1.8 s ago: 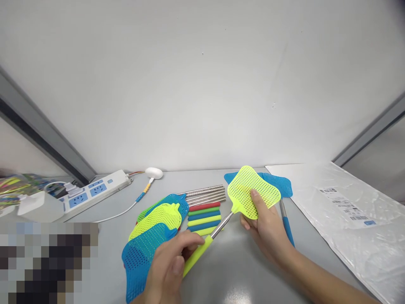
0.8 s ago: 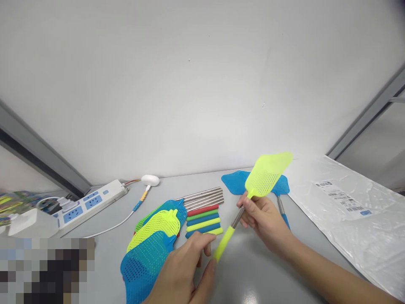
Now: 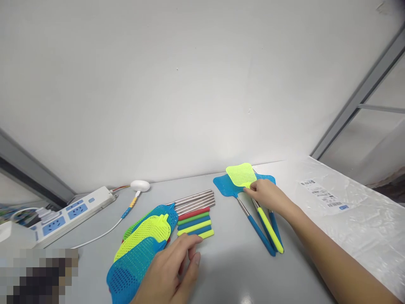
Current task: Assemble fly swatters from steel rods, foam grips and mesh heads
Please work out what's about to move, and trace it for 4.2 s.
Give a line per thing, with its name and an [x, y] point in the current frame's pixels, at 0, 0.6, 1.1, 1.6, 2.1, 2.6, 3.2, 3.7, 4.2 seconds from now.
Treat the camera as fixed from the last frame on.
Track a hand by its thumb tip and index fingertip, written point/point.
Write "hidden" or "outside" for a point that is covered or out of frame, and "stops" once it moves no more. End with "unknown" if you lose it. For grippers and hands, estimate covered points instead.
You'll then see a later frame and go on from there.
left hand: [198, 258]/[203, 244] [196, 256]/[201, 243] [196, 255]/[201, 242] [196, 253]/[201, 242] [195, 251]/[200, 239] [194, 249]/[199, 239] [194, 249]/[198, 238] [197, 256]/[203, 250] [233, 273]/[240, 264]
right hand: [246, 187]/[258, 198] [241, 192]/[253, 204] [242, 192]/[251, 204] [242, 193]/[250, 204] [244, 193]/[252, 204] [250, 204]/[260, 210] [251, 202]/[261, 206] [251, 202]/[261, 206] [256, 186]/[260, 196]

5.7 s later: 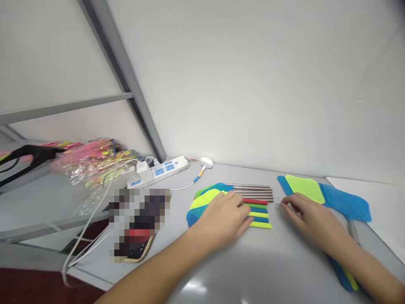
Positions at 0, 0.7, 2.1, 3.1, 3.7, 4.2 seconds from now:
neon yellow foam grip: [257, 225] [259, 225] [265, 233] [254, 242] stops
telescopic steel rod: hidden [239, 183] [292, 235] [228, 190] [231, 182] [300, 172]
neon yellow mesh swatter head: [206, 199] [206, 199] [206, 199] [212, 201] [211, 199] [267, 194]
blue mesh swatter head: [197, 216] [197, 216] [197, 216] [209, 226] [206, 226] [204, 205]
left hand: [252, 221]/[242, 221] [247, 238]/[244, 234] [259, 237]/[252, 237] [210, 247]/[208, 213] [202, 246]/[200, 214] [229, 227]/[227, 202]
right hand: [284, 206]/[284, 208] [243, 182]/[242, 185] [299, 227]/[284, 221] [223, 197]/[229, 194] [226, 189]/[231, 193] [287, 176]/[290, 183]

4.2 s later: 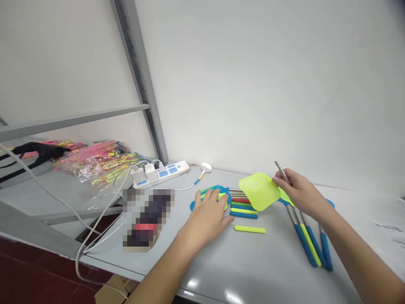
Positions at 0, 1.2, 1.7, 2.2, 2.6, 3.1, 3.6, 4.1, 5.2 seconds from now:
neon yellow foam grip: [250, 229] [256, 222] [261, 227] [258, 218] [261, 227] [261, 219] [264, 217] [282, 221] [280, 220]
telescopic steel rod: [283, 175] [293, 205] [287, 208] [302, 202] [304, 207] [303, 204] [299, 205] [304, 207] [293, 203]
neon yellow mesh swatter head: [259, 191] [243, 264] stops
left hand: [229, 219]/[227, 200] [259, 230]/[245, 231] [257, 228]/[253, 229] [266, 221]/[260, 225] [256, 213]/[270, 228] [260, 220]/[268, 221] [266, 222]/[269, 223] [267, 223]/[269, 214] [263, 228]/[263, 234]
right hand: [274, 178]/[277, 184] [287, 189]/[285, 199] [284, 192]/[281, 202] [309, 187]/[297, 194] [313, 188]/[294, 197] [317, 187]/[298, 197] [294, 192]/[282, 208] [285, 200]/[289, 220] [279, 199]/[275, 217]

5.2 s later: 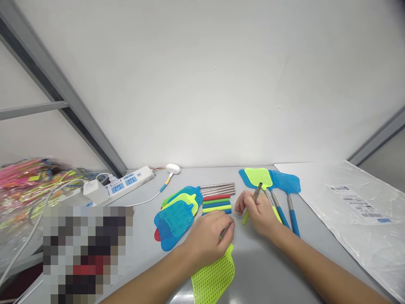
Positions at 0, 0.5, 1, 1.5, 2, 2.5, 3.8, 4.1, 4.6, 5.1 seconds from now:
neon yellow foam grip: [247, 215] [246, 215] [246, 212] [246, 214] [241, 216] [227, 204] [203, 217] [207, 213] [261, 155] [260, 171]
telescopic steel rod: [257, 193] [256, 193] [275, 189] [267, 188] [259, 187] [252, 195] [224, 222] [228, 212] [260, 184] [245, 194]
neon yellow mesh swatter head: [213, 276] [213, 276] [213, 276] [213, 276] [213, 276] [213, 276] [213, 276] [213, 276] [214, 282] [208, 285]
left hand: [231, 228]/[233, 233] [230, 226]/[232, 232] [235, 229]/[234, 221] [237, 237]/[230, 236] [236, 237]/[229, 240] [209, 215]/[208, 222] [168, 185]/[209, 198] [173, 189]/[209, 191] [242, 252]/[235, 244] [252, 265]/[235, 247]
right hand: [243, 192]/[242, 212] [242, 195]/[242, 214] [255, 189]/[251, 208] [255, 185]/[251, 200] [244, 191]/[236, 200] [252, 183]/[247, 194] [223, 225]/[225, 235] [229, 213]/[229, 220] [261, 171]/[253, 177] [245, 181]/[244, 191]

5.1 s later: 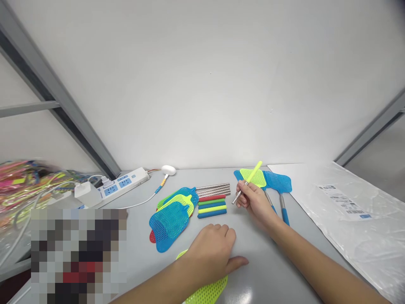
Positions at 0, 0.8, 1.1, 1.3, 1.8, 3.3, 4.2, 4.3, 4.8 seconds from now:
neon yellow foam grip: [254, 172] [247, 256] [268, 236] [268, 223] [287, 193] [277, 177] [277, 183] [279, 184] [270, 182]
telescopic steel rod: [239, 194] [218, 216] [236, 194] [240, 188] [249, 192] [249, 192] [248, 196] [248, 196] [240, 191]
neon yellow mesh swatter head: [204, 285] [205, 233] [216, 208] [215, 197] [202, 203] [210, 213] [212, 215] [211, 213] [201, 206]
left hand: [246, 263]/[230, 246] [217, 227]/[198, 207] [212, 200]/[205, 194] [215, 199]/[219, 195] [197, 192]/[201, 189] [208, 199]/[213, 196] [211, 200]/[217, 194] [211, 200]/[217, 195] [198, 192]/[204, 190]
right hand: [240, 181]/[238, 191] [212, 236]/[217, 233] [230, 206]/[233, 208] [234, 194]/[237, 195] [257, 179]/[240, 190] [251, 176]/[251, 191] [246, 189]/[246, 193] [246, 188]/[247, 193] [249, 176]/[253, 184]

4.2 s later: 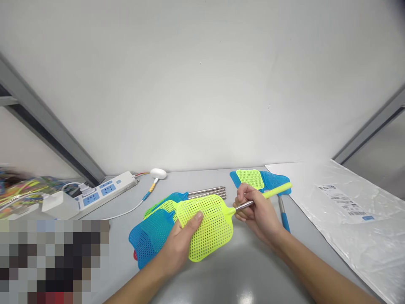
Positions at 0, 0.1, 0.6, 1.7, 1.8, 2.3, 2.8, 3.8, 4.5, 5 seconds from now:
neon yellow foam grip: [278, 190] [281, 191] [271, 188] [242, 277] [237, 270] [227, 237] [249, 254] [251, 278] [247, 279] [273, 264]
telescopic steel rod: [246, 204] [246, 204] [236, 198] [205, 229] [206, 228] [207, 227] [218, 215] [197, 224] [175, 218] [171, 214]
neon yellow mesh swatter head: [204, 226] [204, 224] [192, 216] [175, 198] [177, 198] [169, 198] [178, 165] [154, 192] [109, 178] [64, 177]
left hand: [203, 211]/[210, 202] [204, 211]/[210, 203] [188, 201]/[196, 197] [198, 214]/[218, 212] [199, 214]/[220, 208] [195, 213]/[216, 211] [203, 183]/[226, 194] [198, 219]/[219, 221] [150, 191]/[160, 208] [113, 181]/[129, 194]
right hand: [243, 196]/[243, 201] [243, 195]/[244, 202] [246, 181]/[250, 191] [206, 235]/[212, 248] [208, 232]/[212, 250] [208, 233]/[213, 249] [224, 211]/[225, 240] [206, 232]/[207, 251] [198, 236]/[211, 261] [214, 232]/[233, 250]

